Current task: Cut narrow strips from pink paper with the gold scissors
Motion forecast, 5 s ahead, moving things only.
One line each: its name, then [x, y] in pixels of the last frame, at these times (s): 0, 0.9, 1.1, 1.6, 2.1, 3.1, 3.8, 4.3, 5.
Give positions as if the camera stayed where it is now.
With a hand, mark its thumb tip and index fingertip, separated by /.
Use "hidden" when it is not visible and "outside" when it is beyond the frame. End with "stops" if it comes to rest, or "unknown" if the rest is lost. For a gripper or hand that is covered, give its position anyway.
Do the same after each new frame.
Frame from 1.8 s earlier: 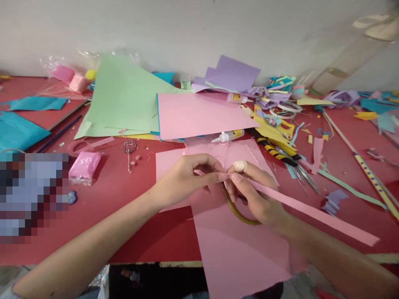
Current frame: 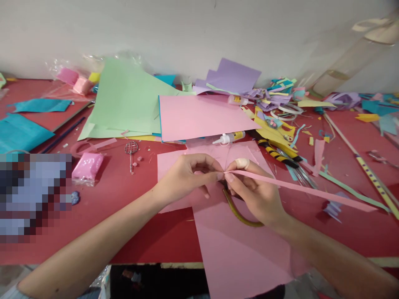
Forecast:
long narrow pink paper strip: [293, 187] [270, 159] [262, 158] [256, 159] [253, 158] [251, 158] [286, 225] [215, 211] [239, 229]
left hand: [231, 177]/[225, 177] [224, 172]/[226, 173] [221, 171]/[223, 172] [219, 171]/[222, 173] [218, 173]/[221, 173] [217, 174]/[219, 174] [217, 175]/[219, 175] [222, 177]/[223, 177] [229, 179]/[229, 178]

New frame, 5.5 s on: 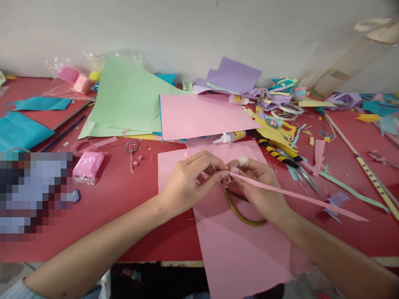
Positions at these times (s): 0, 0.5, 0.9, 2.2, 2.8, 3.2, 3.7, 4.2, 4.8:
long narrow pink paper strip: [290, 194] [283, 193] [288, 186] [280, 178] [281, 178] [284, 183] [302, 185] [220, 234] [185, 217]
left hand: [226, 174]/[228, 173] [217, 169]/[219, 171] [218, 172]/[221, 171] [218, 173]/[220, 170] [220, 171]/[220, 174] [217, 172]/[219, 173] [222, 173]/[222, 175] [222, 174]/[222, 177] [228, 176]/[228, 178]

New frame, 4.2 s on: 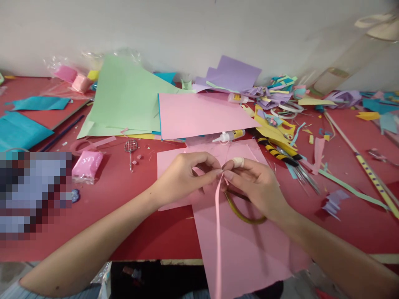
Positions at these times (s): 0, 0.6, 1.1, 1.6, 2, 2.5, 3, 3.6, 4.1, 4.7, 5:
long narrow pink paper strip: [219, 233] [184, 216] [189, 220] [301, 185] [270, 166] [273, 164] [277, 171] [285, 179] [279, 174] [273, 206] [244, 230]
left hand: [221, 173]/[221, 176] [227, 175]/[227, 177] [234, 181]/[236, 177] [223, 171]/[225, 172] [224, 172]/[224, 170] [225, 173]/[225, 170] [222, 174]/[224, 173] [224, 173]/[228, 171] [224, 171]/[223, 170] stops

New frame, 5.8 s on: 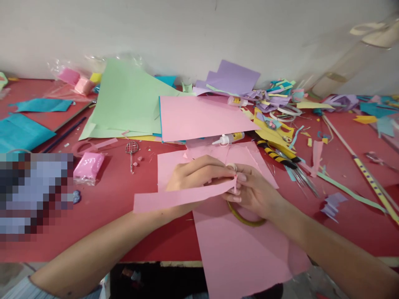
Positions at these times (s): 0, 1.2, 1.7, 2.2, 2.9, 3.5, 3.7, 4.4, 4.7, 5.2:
long narrow pink paper strip: [190, 196] [260, 159] [260, 160] [254, 158] [265, 164] [264, 169] [264, 175] [191, 210] [196, 203] [282, 229]
left hand: [229, 182]/[235, 178] [218, 173]/[221, 171] [218, 174]/[222, 171] [227, 177]/[227, 172] [222, 173]/[225, 170] [219, 171]/[222, 168] [221, 173]/[224, 171] [223, 175]/[233, 176] [235, 187]/[241, 179] [225, 176]/[229, 177]
right hand: [235, 176]/[233, 179] [228, 170]/[228, 176] [228, 168]/[227, 179] [227, 170]/[228, 171] [228, 170]/[227, 172] [230, 172]/[225, 171] [229, 171]/[227, 174] [228, 171]/[229, 173] [236, 177]/[233, 184] [226, 171]/[226, 176]

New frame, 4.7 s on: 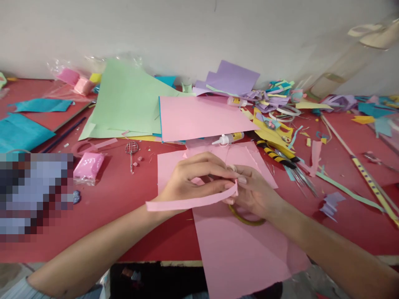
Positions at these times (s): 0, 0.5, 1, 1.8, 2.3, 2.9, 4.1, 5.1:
long narrow pink paper strip: [196, 203] [281, 228] [258, 165] [265, 165] [256, 163] [254, 161] [254, 160] [268, 159]
left hand: [235, 186]/[241, 179] [225, 176]/[229, 177] [217, 169]/[221, 167] [216, 173]/[221, 171] [221, 173]/[224, 172] [218, 172]/[221, 174] [220, 173]/[221, 172] [219, 171]/[224, 170]
right hand: [235, 177]/[233, 183] [226, 170]/[226, 175] [226, 172]/[224, 173] [227, 171]/[228, 179] [227, 168]/[231, 183] [226, 168]/[230, 182] [226, 170]/[225, 176] [231, 169]/[228, 170]

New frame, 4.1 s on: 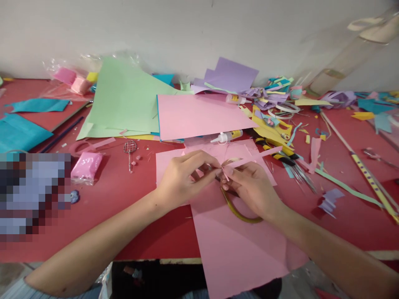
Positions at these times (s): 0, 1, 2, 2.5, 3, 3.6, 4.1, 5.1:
long narrow pink paper strip: [252, 158] [266, 157] [262, 167] [280, 177] [268, 173] [268, 180] [283, 190] [279, 181]
left hand: [218, 171]/[219, 171] [217, 169]/[222, 168] [222, 169]/[222, 166] [221, 169]/[221, 162] [219, 167]/[218, 159] [221, 166]/[220, 159] stops
right hand: [224, 168]/[223, 174] [229, 167]/[226, 168] [227, 169]/[228, 166] [231, 165]/[231, 169] [226, 168]/[227, 159] [221, 170]/[223, 165] [224, 170]/[224, 170] [226, 166]/[227, 167]

